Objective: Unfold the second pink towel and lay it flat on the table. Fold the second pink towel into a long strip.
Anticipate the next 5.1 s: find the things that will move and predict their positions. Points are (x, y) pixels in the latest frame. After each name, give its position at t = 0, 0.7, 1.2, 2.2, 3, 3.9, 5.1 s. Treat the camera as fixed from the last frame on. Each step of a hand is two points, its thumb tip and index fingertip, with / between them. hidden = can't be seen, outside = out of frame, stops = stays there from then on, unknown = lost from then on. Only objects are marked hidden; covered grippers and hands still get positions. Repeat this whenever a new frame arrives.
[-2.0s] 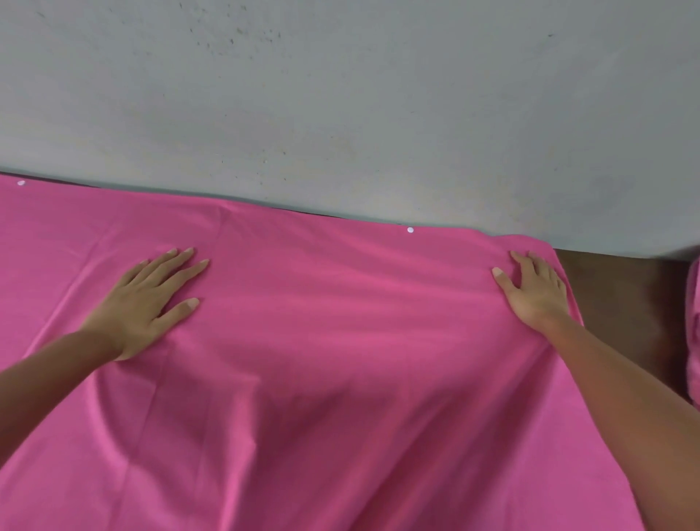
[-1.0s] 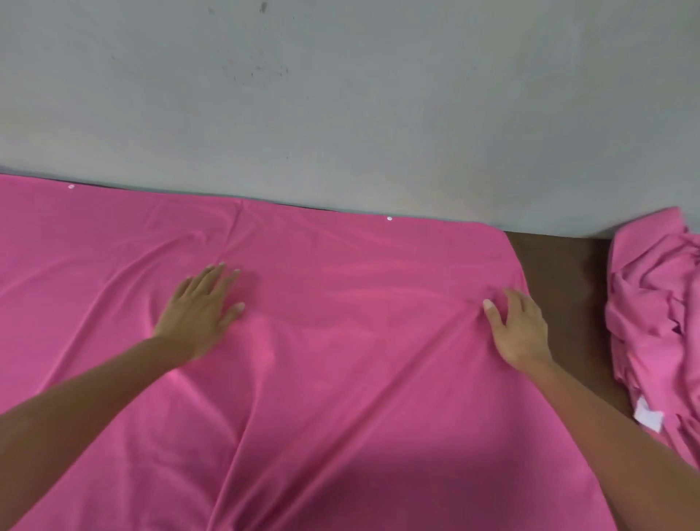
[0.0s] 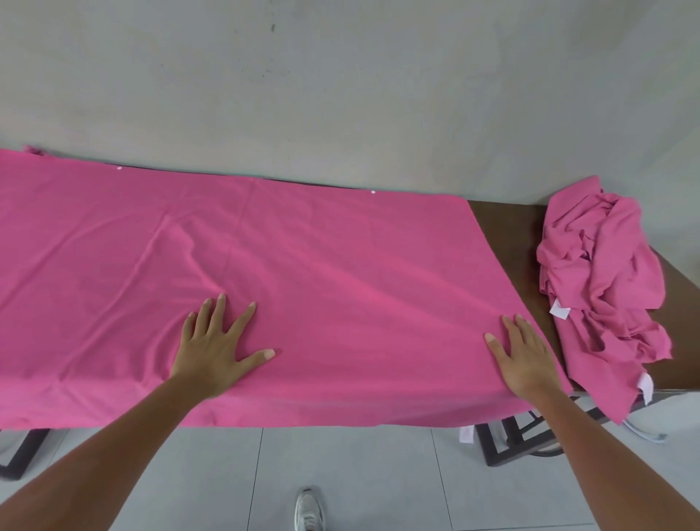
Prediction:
pink towel: (219, 307) (227, 300) (227, 300) (354, 279) (238, 264) (71, 299) outside
left hand: (269, 347)/(248, 301) (349, 293)/(341, 272) (466, 265)/(475, 265) (476, 249)/(476, 243) (362, 229)/(359, 223) (181, 224)/(179, 218) outside
right hand: (490, 335)/(507, 316) (493, 327)/(510, 312) (492, 331)/(504, 322) (535, 346)/(546, 350) (421, 371)/(428, 398) (211, 419)/(201, 438) outside

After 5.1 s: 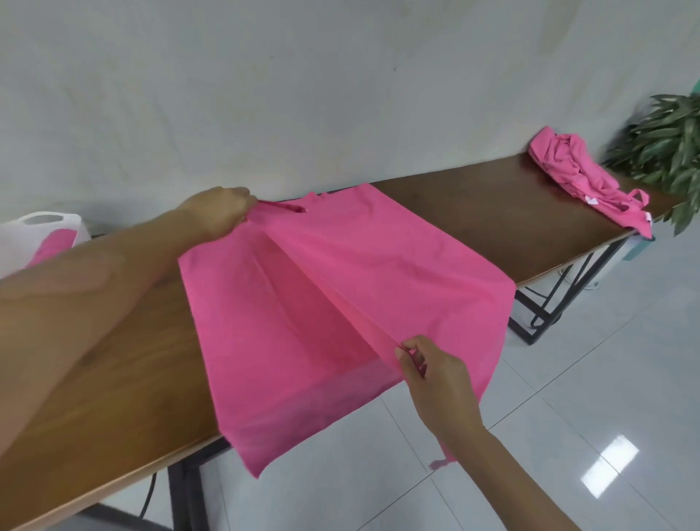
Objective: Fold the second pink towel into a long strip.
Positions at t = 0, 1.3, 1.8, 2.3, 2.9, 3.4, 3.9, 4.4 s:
pink towel: (345, 301) (332, 317) (331, 312) (318, 297) (302, 273) (293, 277) (298, 269) (305, 270)
left hand: (240, 216)/(240, 210) (217, 268)/(215, 254) (234, 231)/(230, 227) (232, 221)/(232, 227) (198, 184)/(203, 194) (172, 221)/(167, 229) (179, 220)/(173, 224) (212, 239)/(217, 239)
right hand: (400, 352)/(401, 362) (363, 299)/(353, 298) (367, 272)/(358, 270) (341, 242)/(334, 241) (317, 207)/(302, 198) (331, 216)/(323, 213) (349, 213)/(341, 205) (359, 214)/(374, 217)

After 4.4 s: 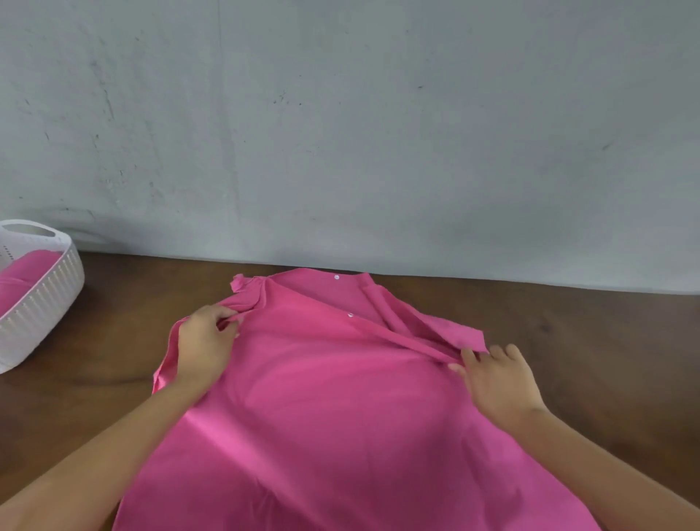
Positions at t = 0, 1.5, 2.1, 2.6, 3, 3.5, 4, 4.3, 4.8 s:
pink towel: (345, 427) (403, 488) outside outside outside outside hidden hidden outside
left hand: (235, 322)/(240, 326) (190, 323)/(189, 319) outside outside outside unknown
right hand: (462, 364)/(484, 373) (633, 359)/(614, 351) (678, 504)/outside outside outside outside outside outside outside

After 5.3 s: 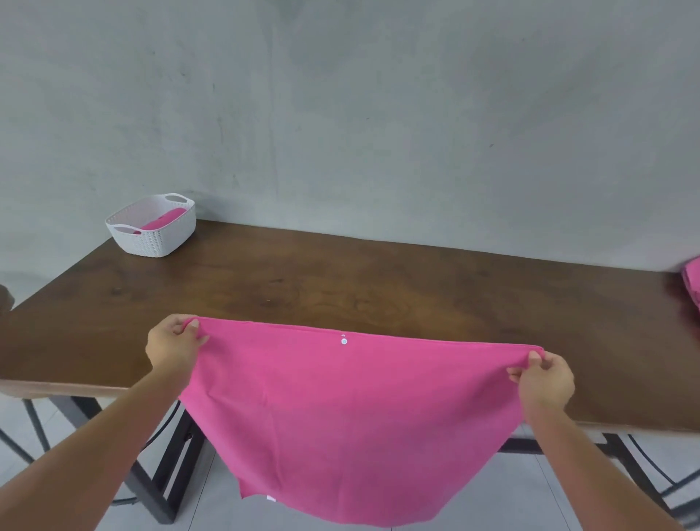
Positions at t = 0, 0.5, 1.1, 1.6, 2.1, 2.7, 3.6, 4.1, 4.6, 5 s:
pink towel: (350, 422) (358, 402) (360, 369) (353, 319) (352, 307) (344, 328) (344, 328) (354, 343) (370, 349) (366, 349)
left hand: (192, 327)/(197, 323) (227, 325)/(234, 323) (254, 271)/(259, 270) (265, 233)/(268, 232) (268, 224)/(267, 224) (311, 259)/(303, 248) (443, 312)/(451, 311) (480, 308)/(469, 305) (469, 303)/(463, 308) (459, 304)/(459, 297)
right hand: (538, 356)/(532, 356) (511, 340)/(507, 342) (478, 289)/(476, 290) (452, 253)/(452, 254) (443, 244)/(446, 241) (440, 291)/(451, 282) (486, 369)/(497, 353) (503, 383)/(531, 401) (514, 403)/(523, 412) (526, 412)/(533, 443)

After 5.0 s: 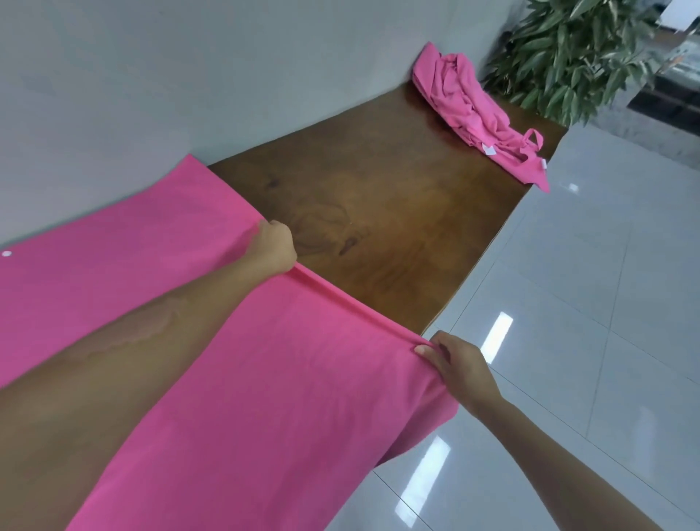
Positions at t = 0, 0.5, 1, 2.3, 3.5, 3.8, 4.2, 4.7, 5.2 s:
pink towel: (202, 378) (163, 431) (145, 460) (99, 464) (113, 450) (118, 441) (118, 442) (115, 427) (107, 413)
left hand: (279, 252)/(271, 240) (201, 298)/(200, 255) (58, 394)/(17, 308) outside outside outside outside outside outside
right hand: (420, 343)/(437, 362) (414, 410)/(424, 413) outside/(389, 516) outside (147, 500)/(140, 503) (132, 451)/(126, 460) (67, 410)/(50, 418) (9, 347)/outside (36, 263)/(13, 263)

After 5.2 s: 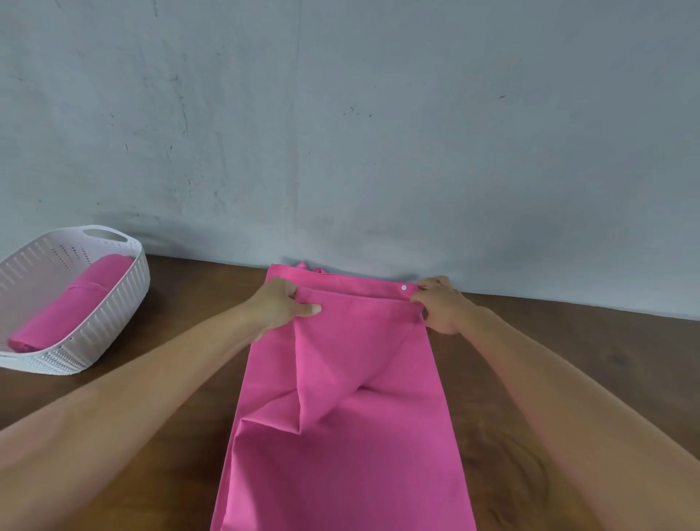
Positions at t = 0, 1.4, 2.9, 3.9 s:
pink towel: (345, 422) (350, 488) outside hidden
left hand: (321, 310)/(305, 313) (276, 312)/(273, 313) outside unknown
right hand: (428, 315)/(410, 301) (490, 338)/(487, 328) outside unknown

